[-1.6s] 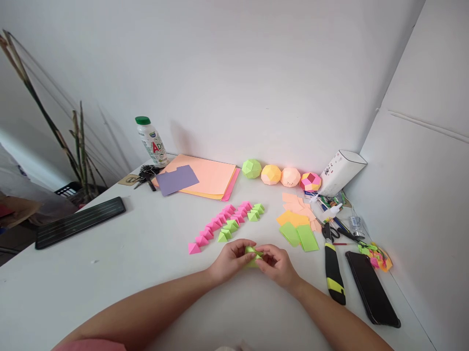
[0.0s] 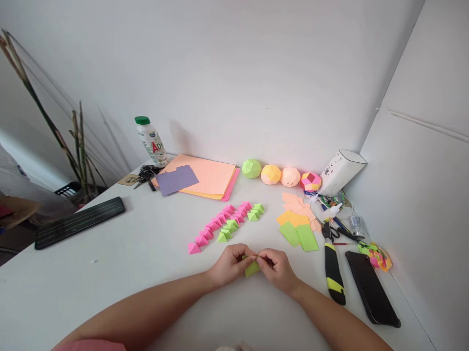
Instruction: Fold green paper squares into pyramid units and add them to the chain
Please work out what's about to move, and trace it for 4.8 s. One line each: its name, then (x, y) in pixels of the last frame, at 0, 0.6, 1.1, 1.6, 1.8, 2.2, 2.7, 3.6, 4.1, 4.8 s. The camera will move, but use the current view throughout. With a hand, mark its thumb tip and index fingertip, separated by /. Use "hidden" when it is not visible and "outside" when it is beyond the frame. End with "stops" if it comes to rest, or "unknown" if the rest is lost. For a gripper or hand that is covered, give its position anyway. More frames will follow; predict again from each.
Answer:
green folded paper piece: (253, 266) (255, 265) (258, 249) (255, 252) (255, 252) (256, 250) (253, 255) stops
left hand: (257, 255)/(255, 262) (256, 254)/(253, 259) (253, 246)/(248, 251) (253, 247)/(251, 245) (252, 248)/(253, 238) (253, 249)/(254, 240) (254, 249)/(256, 243) (256, 252)/(257, 248) stops
right hand: (258, 259)/(261, 269) (259, 257)/(264, 266) (258, 257)/(264, 263) (259, 255)/(262, 263) (260, 253)/(257, 253) (262, 251)/(264, 262) (261, 252)/(258, 247) (259, 255)/(256, 251) stops

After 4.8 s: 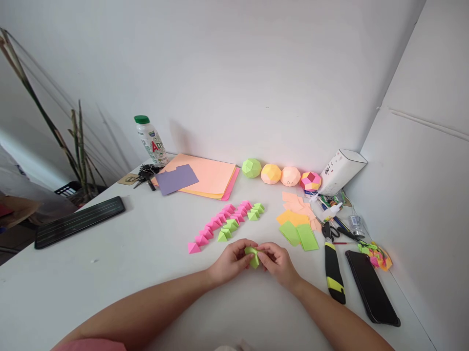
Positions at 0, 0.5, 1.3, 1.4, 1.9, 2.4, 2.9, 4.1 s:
left hand: (257, 254)/(258, 249) (258, 255)/(258, 251) (255, 253)/(255, 248) (255, 253)/(254, 246) (256, 253)/(257, 249) (257, 256)/(257, 251) (256, 255)/(254, 253) (256, 255)/(252, 261)
right hand: (258, 254)/(256, 251) (258, 254)/(256, 251) (257, 259)/(255, 252) (257, 261)/(254, 252) (260, 254)/(256, 250) (259, 255)/(255, 252) (258, 260)/(253, 258) (257, 256)/(258, 265)

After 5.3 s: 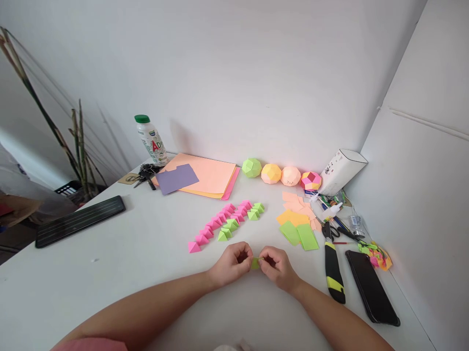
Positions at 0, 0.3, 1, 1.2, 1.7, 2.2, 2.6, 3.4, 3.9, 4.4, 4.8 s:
green folded paper piece: (255, 262) (257, 259) (257, 259) (257, 259) (260, 249) (253, 251) (253, 251) (254, 250) (251, 255) stops
left hand: (253, 260)/(249, 262) (253, 255)/(249, 258) (252, 258)/(248, 262) (251, 260)/(247, 261) (251, 249)/(250, 261) (255, 249)/(247, 262) (252, 246)/(246, 259) (253, 248)/(249, 261) (254, 248)/(251, 256) (257, 252)/(252, 261) (257, 254)/(253, 263)
right hand: (260, 262)/(265, 268) (264, 258)/(268, 263) (263, 258)/(267, 265) (264, 258)/(267, 265) (267, 253)/(266, 259) (261, 262)/(252, 260) (259, 262)/(255, 254) (263, 258)/(258, 257) (264, 265)/(253, 261) stops

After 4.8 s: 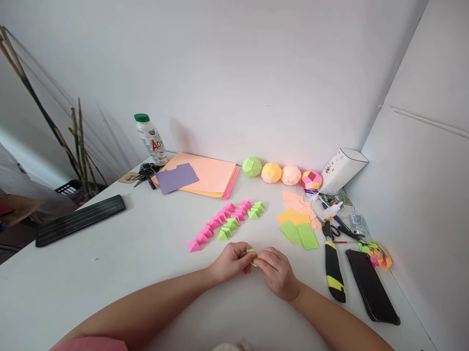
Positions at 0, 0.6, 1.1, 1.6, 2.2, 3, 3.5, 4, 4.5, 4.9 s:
green folded paper piece: (252, 255) (254, 254) (255, 253) (255, 254) (257, 255) (257, 252) (258, 254) (259, 254) (260, 251) (261, 250)
right hand: (262, 261)/(252, 263) (261, 256)/(257, 260) (259, 254)/(260, 258) (258, 254)/(259, 255) (262, 250)/(263, 260) (260, 253)/(268, 263) (260, 260)/(265, 265) (262, 263)/(268, 265) (266, 259)/(271, 261) (265, 258)/(271, 260)

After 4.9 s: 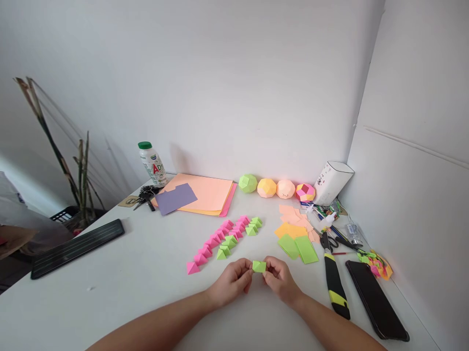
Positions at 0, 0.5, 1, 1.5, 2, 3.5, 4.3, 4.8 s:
left hand: (255, 270)/(254, 277) (256, 267)/(254, 274) (252, 260)/(249, 270) (253, 262)/(256, 264) (254, 265)/(258, 265) (252, 265)/(256, 259) (254, 271)/(261, 263) (255, 274)/(260, 262)
right hand: (264, 275)/(270, 276) (262, 274)/(268, 276) (259, 271)/(263, 273) (258, 274)/(252, 278) (258, 270)/(258, 272) (260, 273)/(262, 268) (256, 269)/(259, 278) (256, 277)/(257, 280)

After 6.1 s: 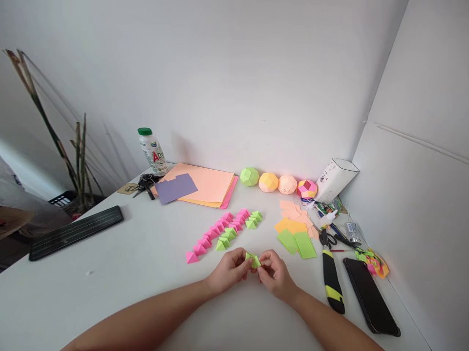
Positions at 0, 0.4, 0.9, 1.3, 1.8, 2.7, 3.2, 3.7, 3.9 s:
left hand: (254, 258)/(247, 266) (257, 264)/(246, 270) (256, 260)/(257, 267) (251, 264)/(257, 251) (251, 266)/(257, 250) (251, 272)/(259, 255) (251, 272)/(259, 257) (248, 273)/(258, 258) (249, 269)/(258, 255)
right hand: (256, 269)/(261, 264) (260, 271)/(255, 266) (259, 268)/(254, 271) (256, 267)/(254, 270) (256, 266)/(258, 259) (258, 274)/(260, 276) stops

